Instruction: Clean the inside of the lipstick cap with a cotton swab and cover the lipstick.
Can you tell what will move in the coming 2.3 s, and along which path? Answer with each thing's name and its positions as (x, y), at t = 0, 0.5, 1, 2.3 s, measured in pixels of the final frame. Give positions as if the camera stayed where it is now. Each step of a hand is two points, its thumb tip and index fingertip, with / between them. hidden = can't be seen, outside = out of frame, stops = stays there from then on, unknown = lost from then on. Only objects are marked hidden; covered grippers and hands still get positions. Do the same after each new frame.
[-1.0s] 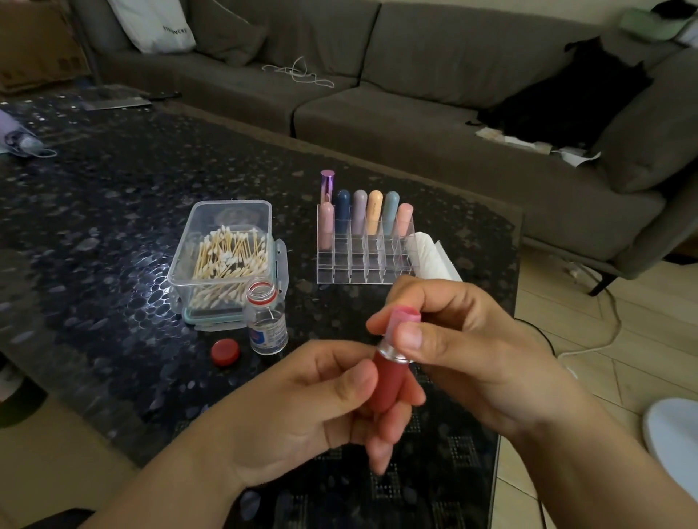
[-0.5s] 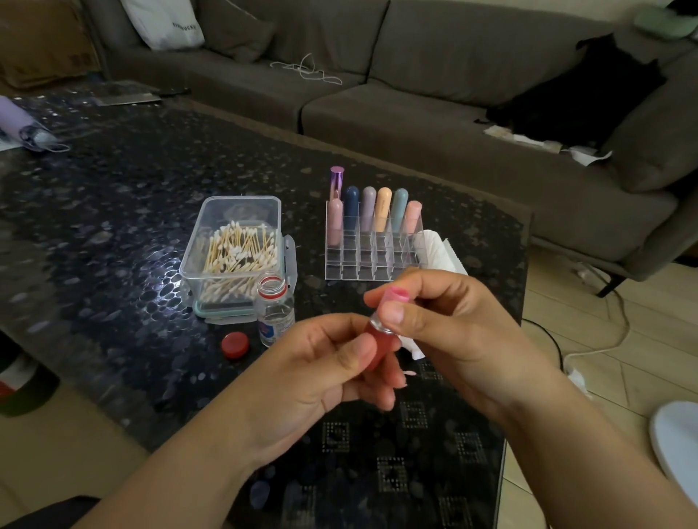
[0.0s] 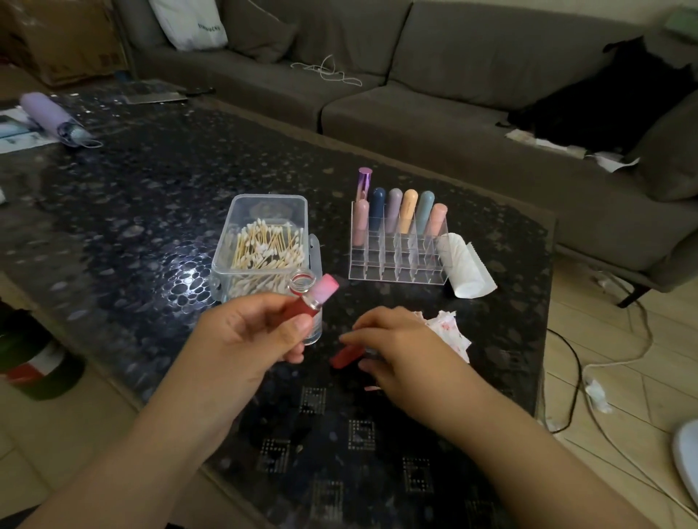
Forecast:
red lipstick tube with pink tip: (305, 304) (315, 303) (388, 320) (427, 238)
red lipstick cap: (348, 356) (359, 329) (452, 288) (456, 209)
left hand: (308, 328)/(322, 312) (323, 321)/(331, 311) (391, 336)/(404, 329) (390, 243)/(393, 225)
right hand: (360, 358)/(335, 331) (350, 342)/(342, 326) (459, 300)/(447, 273) (435, 226)/(450, 193)

